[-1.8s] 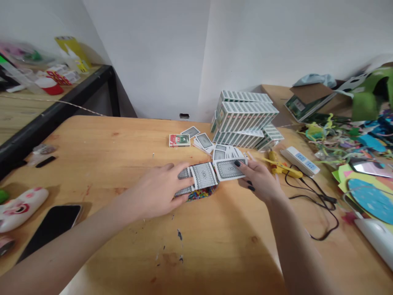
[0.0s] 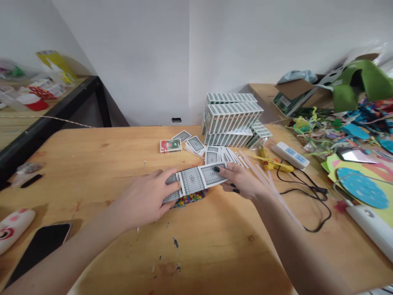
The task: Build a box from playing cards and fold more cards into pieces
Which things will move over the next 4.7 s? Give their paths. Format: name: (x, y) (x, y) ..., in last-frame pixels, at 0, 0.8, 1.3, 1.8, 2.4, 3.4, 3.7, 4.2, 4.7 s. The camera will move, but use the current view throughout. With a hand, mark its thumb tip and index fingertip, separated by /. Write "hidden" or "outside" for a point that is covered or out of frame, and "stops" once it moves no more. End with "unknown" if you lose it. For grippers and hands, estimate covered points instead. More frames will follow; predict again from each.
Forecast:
playing-card box with colorful lining: (181, 188) (179, 188) (178, 190) (176, 191) (174, 192) (174, 193) (174, 194) (174, 194) (161, 193)
gray-backed clubs playing card: (213, 175) (210, 172) (209, 176) (208, 177) (205, 177) (202, 179) (203, 180) (203, 181) (199, 167)
right hand: (216, 169)/(226, 177) (213, 167)/(221, 173) (211, 168)/(217, 176) (210, 169)/(215, 178) (207, 168)/(211, 178) (201, 169)/(207, 182) (203, 170)/(210, 183) (202, 172)/(206, 184) (190, 184)/(188, 182)

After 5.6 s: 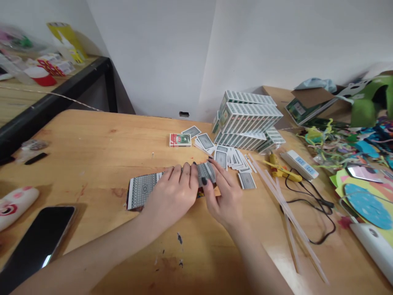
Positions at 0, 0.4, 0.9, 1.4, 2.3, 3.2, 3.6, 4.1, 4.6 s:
playing-card box with colorful lining: (171, 188) (171, 188) (171, 187) (170, 188) (169, 189) (171, 186) (169, 188) (171, 189) (189, 211)
gray-backed clubs playing card: (208, 172) (208, 175) (205, 173) (207, 179) (207, 180) (205, 179) (210, 175) (218, 174) (205, 156)
left hand: (190, 182)/(196, 168) (190, 182)/(196, 169) (189, 179)/(195, 170) (193, 180)/(200, 169) (194, 181)/(199, 170) (193, 186)/(197, 155) (197, 187)/(201, 163) (201, 181)/(212, 169) (200, 159)/(205, 158)
right hand: (207, 184)/(205, 164) (215, 181)/(205, 166) (218, 179)/(206, 173) (218, 178)/(206, 174) (220, 183)/(213, 192) (204, 187)/(207, 150) (211, 184)/(202, 158) (224, 177)/(218, 168) (213, 170)/(206, 155)

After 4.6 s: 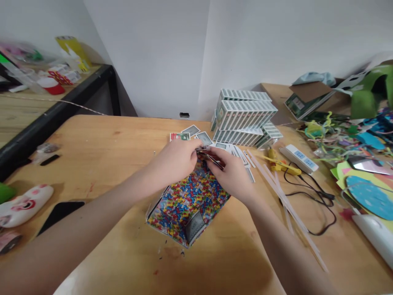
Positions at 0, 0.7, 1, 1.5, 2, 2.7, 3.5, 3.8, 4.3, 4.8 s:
playing-card box with colorful lining: (187, 201) (187, 212) (187, 214) (189, 216) (191, 217) (193, 224) (197, 232) (198, 227) (198, 219) (197, 220)
gray-backed clubs playing card: (201, 151) (196, 158) hidden hidden hidden hidden hidden hidden hidden hidden
left hand: (196, 153)/(202, 153) (192, 159)/(196, 163) (200, 161)/(211, 159) (196, 160)/(207, 166) (198, 160)/(208, 164) (193, 169)/(202, 170) (192, 177)/(200, 178) (188, 173)/(195, 173) (183, 170)/(188, 172) (187, 171)/(194, 169)
right hand: (209, 163)/(202, 150) (211, 169)/(203, 163) (209, 171)/(202, 167) (211, 173)/(202, 168) (211, 174)/(204, 170) (205, 175)/(200, 175) (201, 182)/(200, 183) (200, 179)/(200, 180) (197, 174)/(195, 176) (200, 174)/(196, 173)

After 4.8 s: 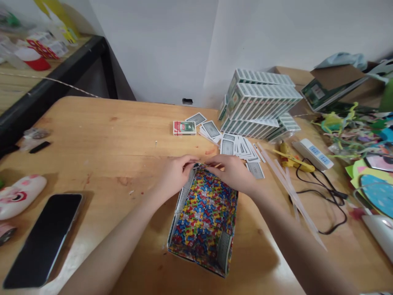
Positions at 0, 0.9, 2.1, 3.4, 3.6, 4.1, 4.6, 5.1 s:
playing-card box with colorful lining: (203, 219) (203, 224) (200, 218) (200, 231) (200, 232) (202, 233) (203, 230) (205, 233)
left hand: (193, 165)/(200, 163) (195, 165)/(195, 167) (190, 168)/(194, 169) (197, 168)/(204, 170) (196, 171)/(204, 171) (198, 177)/(199, 179) (196, 175)/(200, 164) (198, 175)/(201, 173)
right hand: (207, 169)/(203, 167) (206, 170)/(202, 171) (210, 166)/(203, 168) (216, 174)/(211, 171) stops

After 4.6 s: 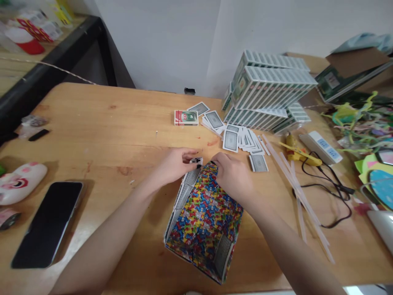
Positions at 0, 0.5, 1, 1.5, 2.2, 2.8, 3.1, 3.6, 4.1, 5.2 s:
playing-card box with colorful lining: (204, 220) (205, 223) (207, 227) (207, 226) (206, 225) (206, 228) (206, 227) stops
left hand: (197, 165)/(201, 154) (199, 165)/(202, 164) (194, 170)/(201, 173) (198, 165)/(204, 167) (201, 165)/(206, 168) (194, 170)/(199, 171) (193, 168)/(198, 170) (193, 168)/(203, 164) (190, 166)/(197, 166) (194, 165)/(199, 167)
right hand: (221, 165)/(213, 163) (220, 165)/(212, 165) (219, 169)/(210, 168) (219, 167)/(212, 167) (220, 166)/(212, 167) (215, 168)/(208, 169) (216, 169)/(208, 169) (217, 167)/(209, 166) (213, 163)/(206, 163) (211, 165)/(204, 165)

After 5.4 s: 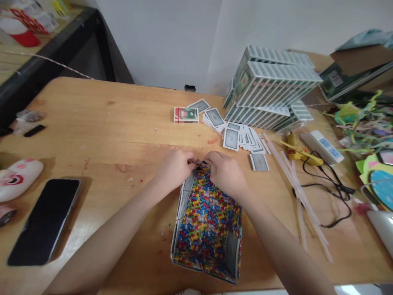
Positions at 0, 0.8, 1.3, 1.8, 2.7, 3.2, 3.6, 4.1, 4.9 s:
left hand: (196, 165)/(200, 165) (191, 165)/(195, 166) (193, 168)/(200, 166) (189, 170)/(201, 156) (192, 175)/(193, 175) (192, 171)/(190, 175) (194, 173)/(191, 176) (189, 175)/(195, 178) (196, 172)/(201, 172)
right hand: (212, 164)/(204, 164) (210, 163)/(204, 163) (210, 163)/(205, 165) (210, 166)/(203, 167) (211, 172)/(209, 174) (207, 170)/(204, 173) (206, 168)/(204, 173) (217, 172)/(210, 173) (215, 173)/(204, 171)

